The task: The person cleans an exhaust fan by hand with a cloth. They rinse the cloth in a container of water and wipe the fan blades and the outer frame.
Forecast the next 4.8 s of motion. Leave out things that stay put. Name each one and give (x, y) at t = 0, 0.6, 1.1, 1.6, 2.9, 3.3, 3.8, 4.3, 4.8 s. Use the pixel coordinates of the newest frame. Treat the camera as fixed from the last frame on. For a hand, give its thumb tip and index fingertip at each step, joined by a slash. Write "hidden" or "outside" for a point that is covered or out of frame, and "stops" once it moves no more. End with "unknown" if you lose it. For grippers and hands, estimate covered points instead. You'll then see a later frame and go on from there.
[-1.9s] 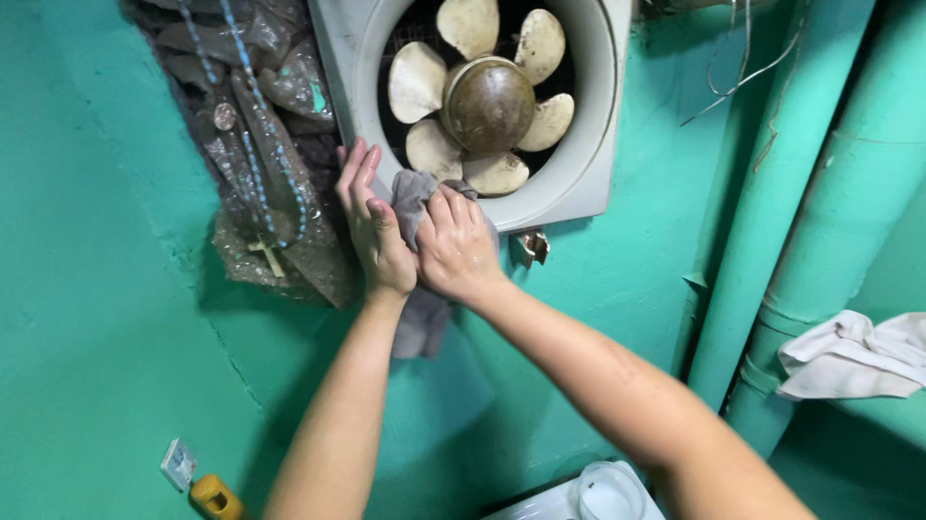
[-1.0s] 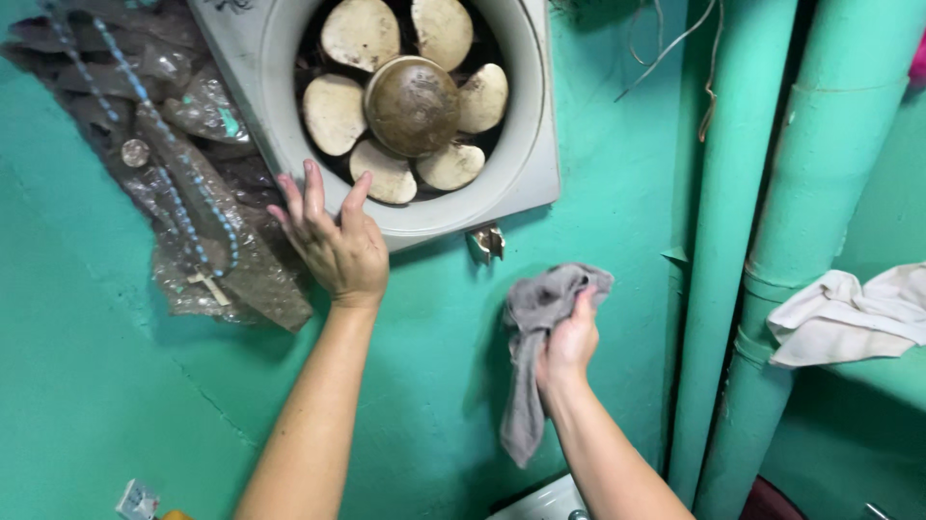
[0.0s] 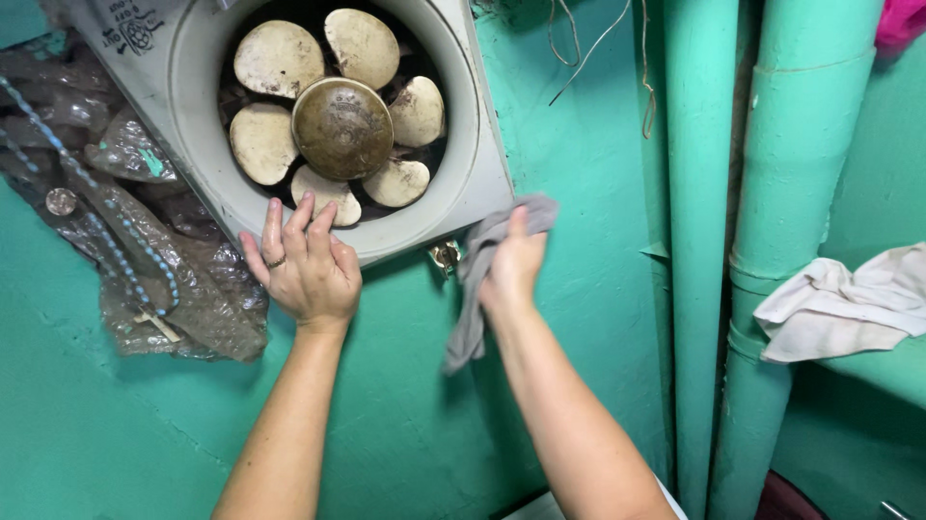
grey cleaning cloth: (488, 264) (544, 191) (511, 157) (518, 157) outside outside outside outside outside
left hand: (332, 237)/(332, 207) (333, 238)/(340, 198) (337, 245)/(339, 202) (340, 245)/(339, 204) (342, 246)/(343, 211) (339, 248)/(341, 213) (219, 83)/(114, 8) (237, 85)/(108, 6) (224, 87)/(114, 12)
right hand: (528, 209)/(522, 199) (494, 120)/(509, 124) (507, 54)/(510, 65) (511, 133)/(521, 118) (475, 6)/outside (471, 11)/outside (466, 5)/outside (457, 3)/outside outside

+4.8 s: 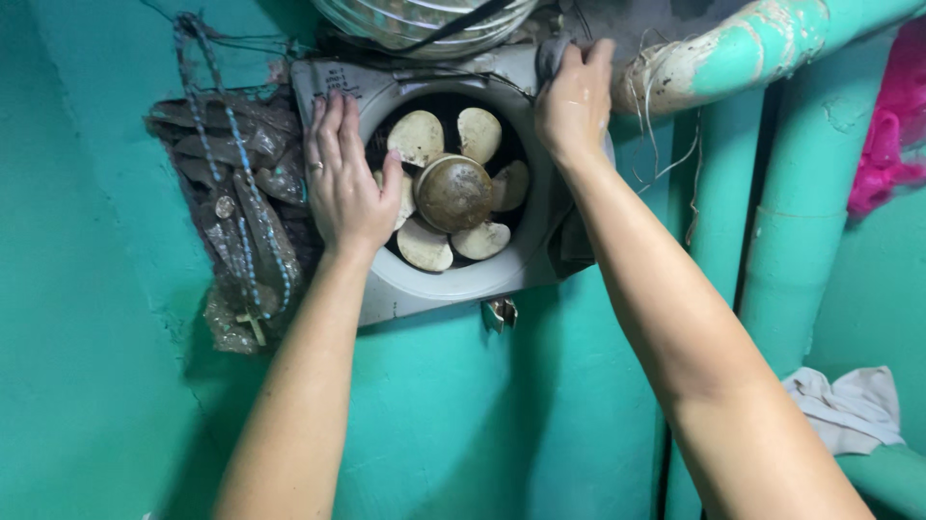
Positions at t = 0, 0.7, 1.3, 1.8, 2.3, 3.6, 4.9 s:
grey cleaning cloth: (558, 94) (545, 114) (556, 141) (552, 142) (525, 143) (418, 197) (393, 133)
left hand: (393, 154)/(347, 96) (394, 158)/(344, 97) (391, 161)/(342, 99) (395, 163)/(343, 101) (380, 162)/(335, 109) (296, 92)/(292, 48) (216, 69)/(255, 58)
right hand: (561, 80)/(564, 50) (506, 86)/(525, 47) (525, 112)/(503, 69) (516, 91)/(498, 46) (509, 125)/(517, 71) (381, 126)/(371, 81) (289, 119)/(307, 109)

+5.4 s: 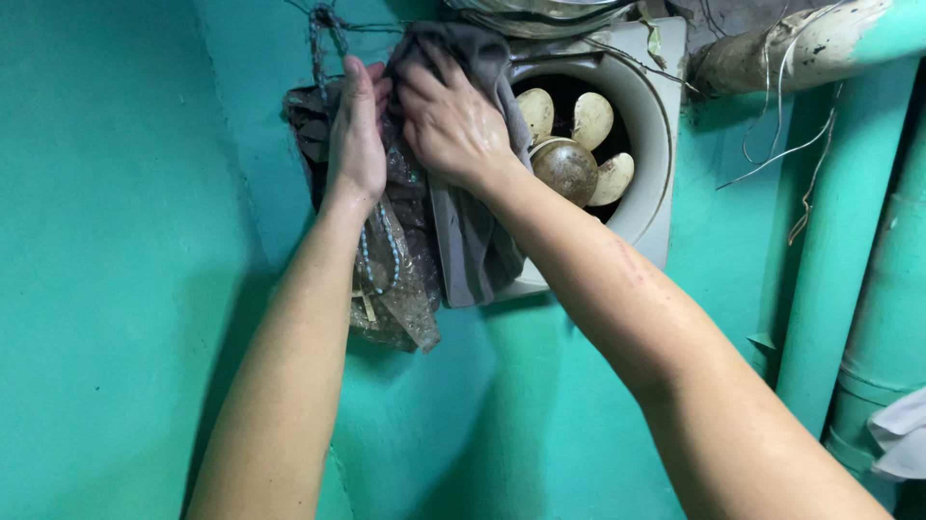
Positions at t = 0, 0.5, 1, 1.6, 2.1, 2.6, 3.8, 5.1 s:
grey cleaning cloth: (475, 144) (477, 191) (483, 210) (523, 267) (497, 298) (593, 317) (608, 247) (604, 339)
round brown fan hub cap: (564, 172) (564, 172) (564, 172) (564, 172) (564, 172) (564, 172) (564, 172) (542, 198)
cream fan blade rotor: (563, 163) (563, 163) (563, 163) (563, 163) (563, 163) (563, 163) (536, 185) (539, 195)
left hand: (347, 73)/(372, 60) (357, 81)/(381, 71) (370, 85)/(399, 81) (440, 108)/(398, 87) (450, 141)/(409, 90) (452, 180)/(438, 130) (533, 231)/(534, 155) (523, 215)/(531, 154)
right hand: (407, 124)/(404, 99) (419, 195)/(411, 158) (426, 212)/(414, 163) (459, 266)/(455, 231) (435, 261)/(458, 217) (538, 312)/(539, 280) (571, 187)/(581, 152) (522, 215)/(587, 154)

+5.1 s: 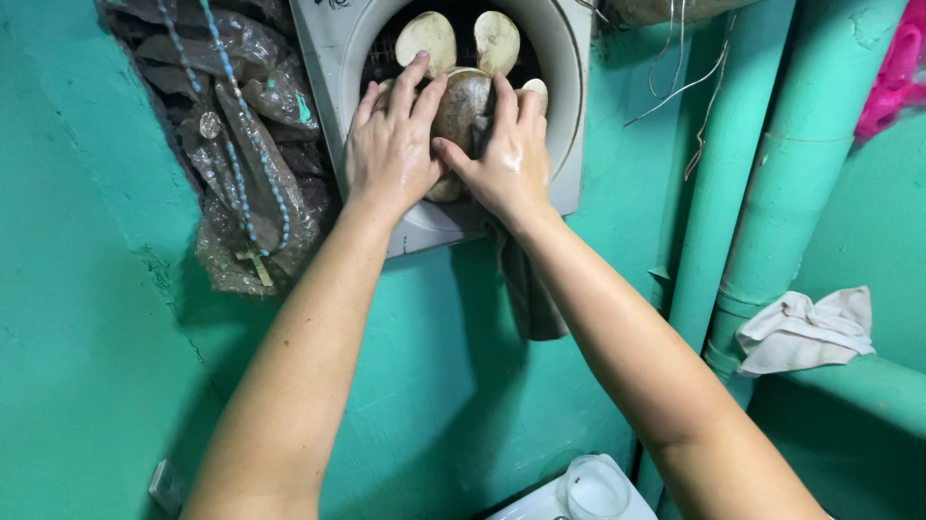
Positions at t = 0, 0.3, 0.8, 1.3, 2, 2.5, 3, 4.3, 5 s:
left hand: (439, 145)/(443, 73) (424, 137)/(445, 72) (417, 111)/(447, 69) (415, 120)/(447, 70) (413, 119)/(433, 91) (416, 128)/(451, 70) (413, 121)/(433, 70) (431, 123)/(432, 121) (417, 134)/(449, 76)
right hand: (438, 145)/(503, 73) (440, 155)/(499, 67) (461, 173)/(468, 66) (457, 167)/(504, 63) (463, 172)/(486, 71) (463, 167)/(506, 89) (507, 154)/(533, 98) (497, 163)/(532, 106) (491, 168)/(531, 111)

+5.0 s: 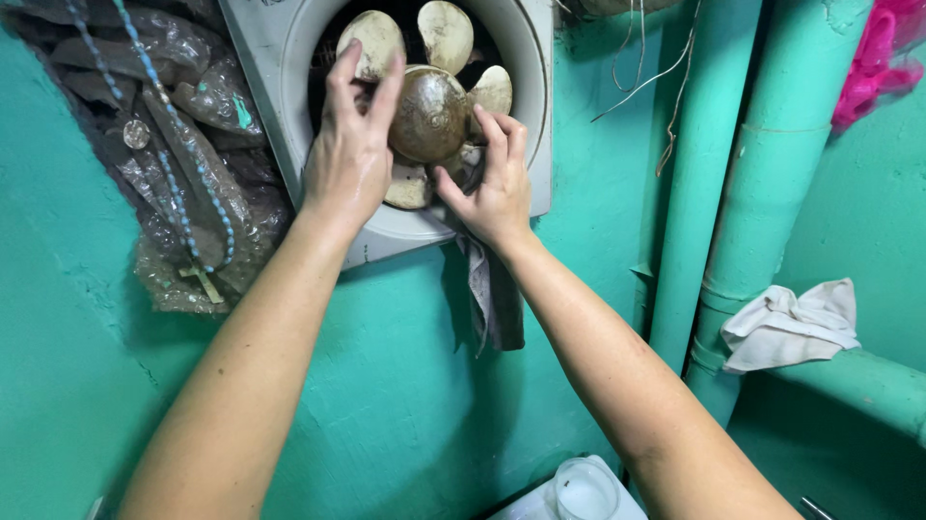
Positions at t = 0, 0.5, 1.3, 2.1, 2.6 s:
round brown fan hub cap: (427, 114) (426, 114) (429, 116) (433, 144) (390, 258)
left hand: (362, 136)/(390, 72) (374, 139)/(381, 99) (374, 150)/(395, 91) (428, 191)/(424, 84) (413, 264)/(355, 223)
right hand: (446, 170)/(482, 107) (444, 168)/(481, 110) (453, 173)/(482, 111) (450, 180)/(471, 115) (487, 177)/(508, 149)

